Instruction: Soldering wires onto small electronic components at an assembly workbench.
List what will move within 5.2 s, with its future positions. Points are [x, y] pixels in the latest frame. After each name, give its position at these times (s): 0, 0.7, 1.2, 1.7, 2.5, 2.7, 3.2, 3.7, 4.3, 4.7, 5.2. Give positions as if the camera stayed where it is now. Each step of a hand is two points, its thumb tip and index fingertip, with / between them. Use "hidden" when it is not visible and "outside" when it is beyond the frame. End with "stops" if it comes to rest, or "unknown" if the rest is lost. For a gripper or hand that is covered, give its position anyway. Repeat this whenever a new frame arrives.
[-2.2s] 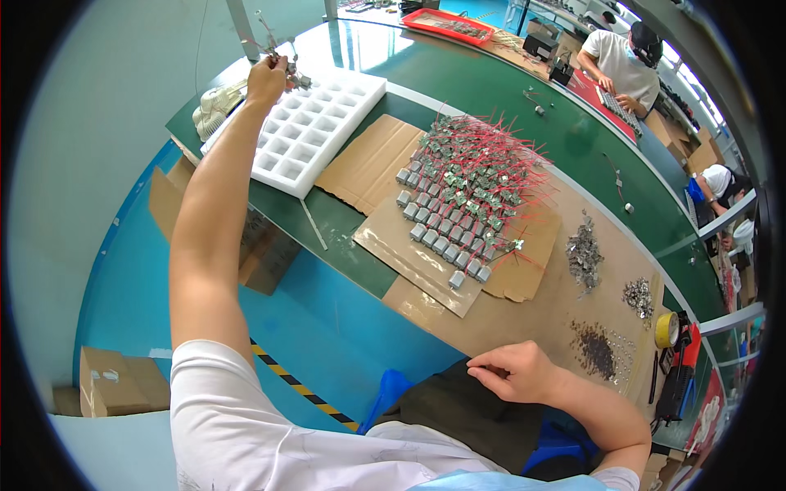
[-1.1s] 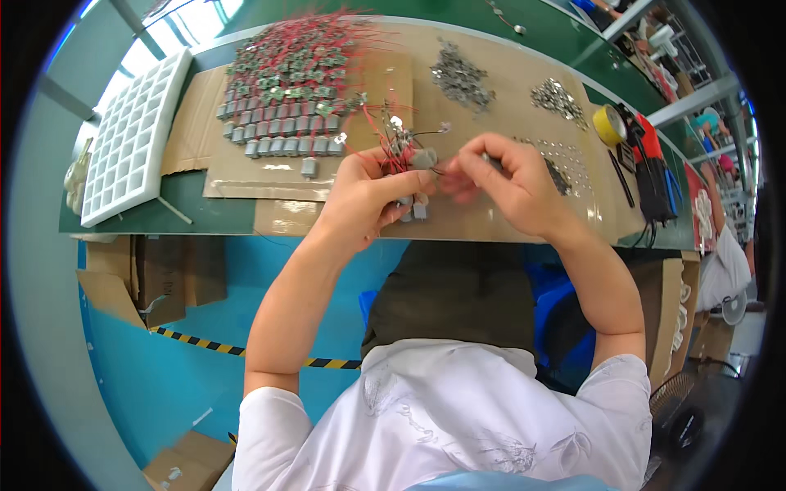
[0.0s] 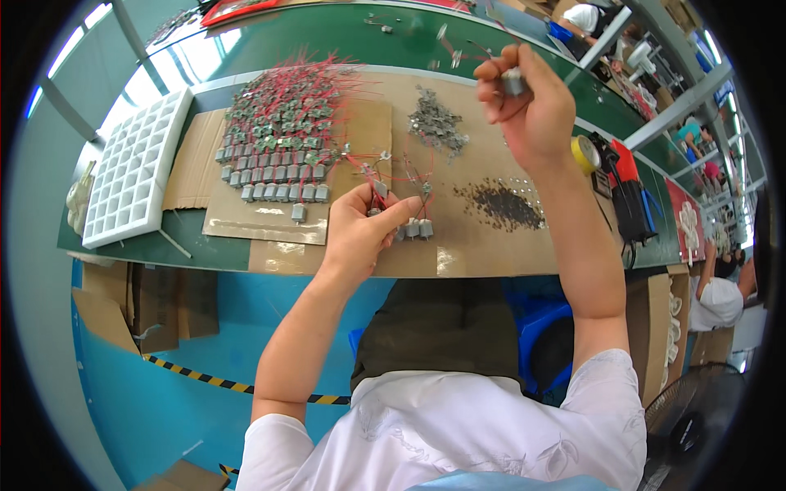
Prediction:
bunch of small motors with red wires: [393, 203] [393, 199] [393, 200] [386, 198] [397, 201] [395, 207] [400, 206] [390, 209] [391, 210] [401, 206] [409, 207]
small grey motor with wires and contacts: [513, 82] hidden hidden hidden [279, 33] stops
small grey motor with wires and contacts: hidden [419, 189] [421, 197] [401, 181] [311, 79] [296, 63] [266, 34] stops
small grey motor with wires and contacts: hidden hidden hidden hidden hidden hidden hidden [435, 225] [522, 159] [500, 89] [503, 118]
left hand: [411, 199]/[399, 202] [426, 200]/[421, 197] [431, 210]/[423, 209] [416, 197]/[423, 203] [419, 198]/[421, 206] [418, 206]/[419, 214] [422, 206]/[422, 213] [398, 211]/[412, 198] [402, 200]/[415, 195] [442, 219]/[427, 202] [438, 205]/[438, 218]
right hand: [531, 47]/[499, 52] [432, 157]/[418, 160] outside [414, 200]/[393, 160] [376, 13]/[370, 16] outside [401, 78]/[395, 78] [432, 236]/[436, 211] [534, 152]/[524, 134] [526, 74]/[498, 62] [511, 101]/[491, 94]

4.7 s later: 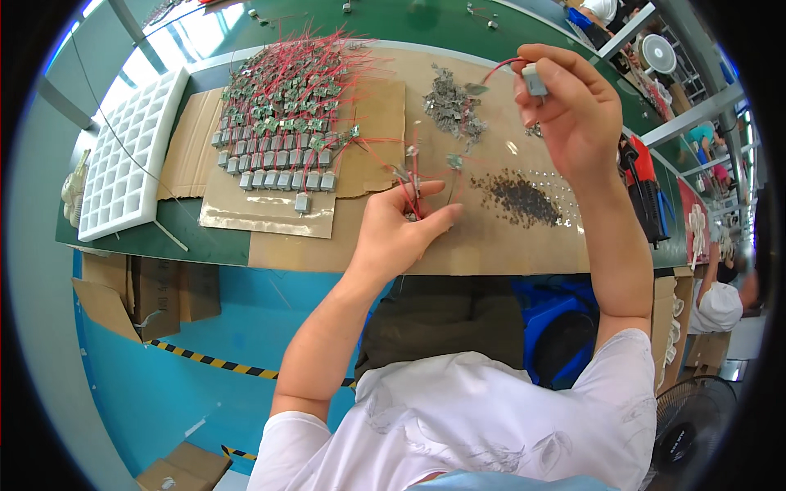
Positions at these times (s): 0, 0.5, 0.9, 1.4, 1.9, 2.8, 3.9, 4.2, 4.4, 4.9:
bunch of small motors with red wires: [411, 196] [421, 198] [417, 197] [429, 197] [445, 203] [448, 207] [415, 206] [412, 203] [412, 208] [421, 207]
small grey motor with wires and contacts: [534, 81] [532, 110] [613, 112] [528, 28] outside hidden hidden hidden [255, 30] [255, 30]
small grey motor with wires and contacts: hidden hidden hidden hidden hidden hidden [474, 227] [549, 184] [510, 209] [533, 159]
left hand: [456, 213]/[440, 192] [453, 198]/[452, 210] [443, 196]/[447, 215] [456, 202]/[453, 225] [464, 208]/[455, 227] [460, 213]/[452, 229] [443, 204]/[450, 209] [441, 204]/[445, 205] [438, 202]/[442, 207] [443, 205]/[449, 208]
right hand: [562, 66]/[531, 49] [541, 93]/[519, 83] [631, 107]/[611, 86] [548, 18]/[521, 3] outside outside [468, 206]/[456, 194] [560, 144]/[539, 129] [502, 162]/[485, 163] [549, 111]/[527, 117]

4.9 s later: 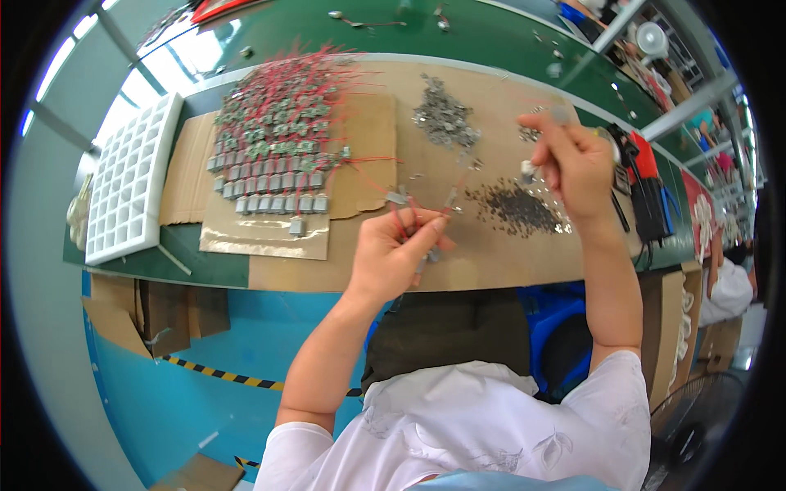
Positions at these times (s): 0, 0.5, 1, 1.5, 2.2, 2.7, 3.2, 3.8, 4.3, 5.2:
bunch of small motors with red wires: [418, 223] [434, 221] [435, 215] [422, 220] [424, 216] [445, 218] [448, 221] [456, 218] [451, 235] hidden
small grey motor with wires and contacts: [528, 171] [395, 22] outside hidden hidden [215, 47] stops
small grey motor with wires and contacts: hidden hidden hidden hidden [519, 209] [358, 113] hidden hidden hidden hidden
small grey motor with wires and contacts: hidden hidden hidden hidden hidden hidden hidden hidden [461, 245] [518, 136]
left hand: [439, 221]/[446, 223] [455, 226]/[458, 229] [452, 218]/[449, 217] [443, 218]/[446, 215] [456, 221]/[450, 231] [456, 236]/[461, 219] [463, 235]/[454, 233] [469, 228]/[462, 221] [459, 237]/[460, 231] [461, 238]/[454, 242]
right hand: [543, 120]/[521, 127] [337, 27]/[340, 45] [184, 14]/[193, 3] [475, 217]/[458, 194] [539, 171]/[521, 165] [384, 74]/[374, 77] [160, 35]/[168, 33] [466, 202]/[463, 183] [462, 253]/[456, 219] [534, 138]/[515, 118]

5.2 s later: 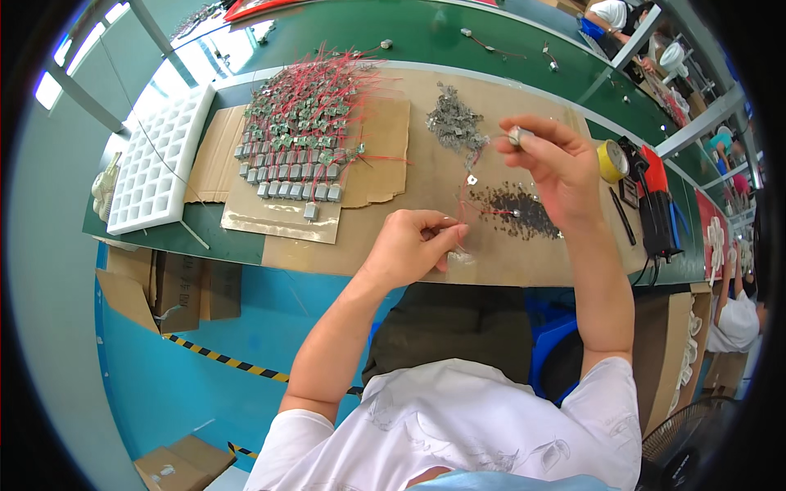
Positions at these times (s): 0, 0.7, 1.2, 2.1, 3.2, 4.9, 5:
small grey motor with wires and contacts: [517, 136] outside hidden hidden hidden hidden hidden
small grey motor with wires and contacts: [447, 233] [419, 237] [440, 242] [421, 211] [390, 67] hidden hidden
left hand: [463, 234]/[457, 238] [435, 233]/[429, 237] [446, 242]/[434, 246] [424, 224]/[429, 218] [419, 238]/[423, 241] [432, 239]/[425, 239] [425, 234]/[422, 234]
right hand: [532, 139]/[514, 120] outside [235, 15]/[241, 10] [423, 216]/[403, 199] [410, 41]/[407, 44] [473, 197]/[465, 183] [487, 238]/[483, 226]

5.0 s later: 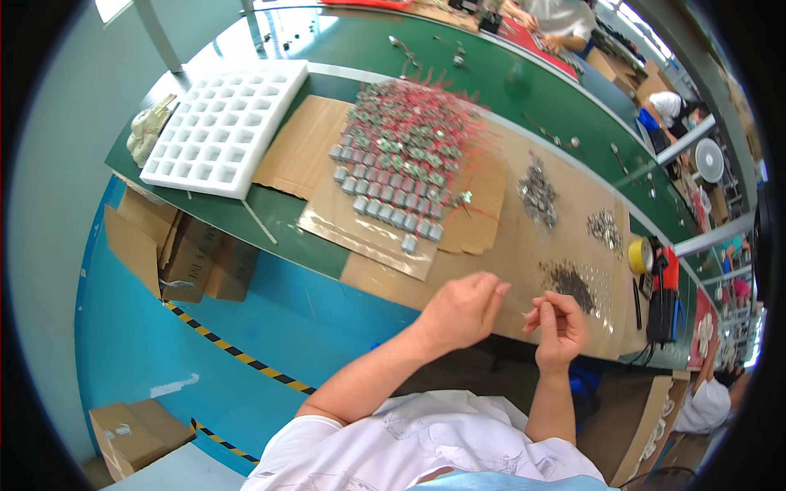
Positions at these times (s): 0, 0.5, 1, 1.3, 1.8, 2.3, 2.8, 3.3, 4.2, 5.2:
grey motor with green circuit board and red wire: [409, 243] [378, 236] [398, 214] [486, 265] [497, 277] stops
black soldering iron: [658, 260] [658, 260] [654, 271] [666, 297] [650, 295] [614, 292] [610, 293] [582, 281] [604, 308] [590, 320]
left hand: [500, 291]/[496, 290] [382, 238]/[363, 229] [394, 212]/[387, 213] [476, 272]/[476, 259] [530, 243]/[521, 225] [530, 231]/[517, 223] [559, 287]/[553, 278] [561, 236]/[553, 234] [564, 260]/[553, 260] [553, 275]/[547, 267]
right hand: [545, 305]/[546, 295] [642, 313]/[640, 301] [661, 282]/[657, 278] [672, 309]/[670, 303] [652, 293]/[660, 285] [610, 297]/[617, 287] [605, 296]/[610, 284] [566, 291]/[574, 278] [604, 316]/[609, 296] [585, 313]/[587, 306]

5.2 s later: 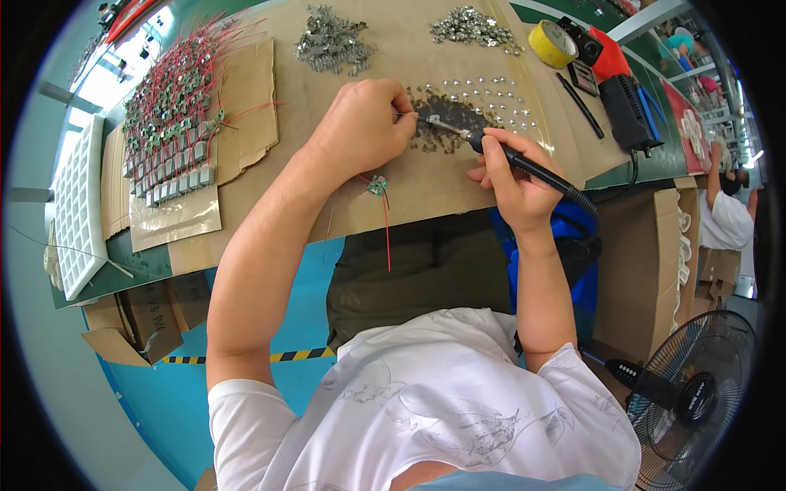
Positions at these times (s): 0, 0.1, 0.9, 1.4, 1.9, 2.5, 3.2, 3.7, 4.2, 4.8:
grey motor with green circuit board and red wire: [314, 166] [314, 166] [314, 166] [314, 166] [324, 175] [338, 176] hidden hidden hidden hidden
black soldering iron: [504, 151] [503, 151] [502, 152] [469, 166] [453, 151] [466, 153] [506, 153] [504, 153] [505, 153] [520, 128]
left hand: [410, 116]/[399, 111] [409, 115]/[399, 111] [414, 119]/[406, 113] [354, 65]/[369, 65] [395, 153]/[412, 133] [407, 126]/[400, 124] [409, 117]/[397, 113] stops
right hand: [485, 144]/[487, 133] [484, 143]/[486, 132] [482, 145]/[487, 134] [425, 176]/[440, 146] [418, 170]/[425, 134] [436, 164]/[441, 131] [490, 145]/[485, 130] [487, 144]/[483, 130] [489, 144]/[485, 129] [493, 119]/[493, 93]

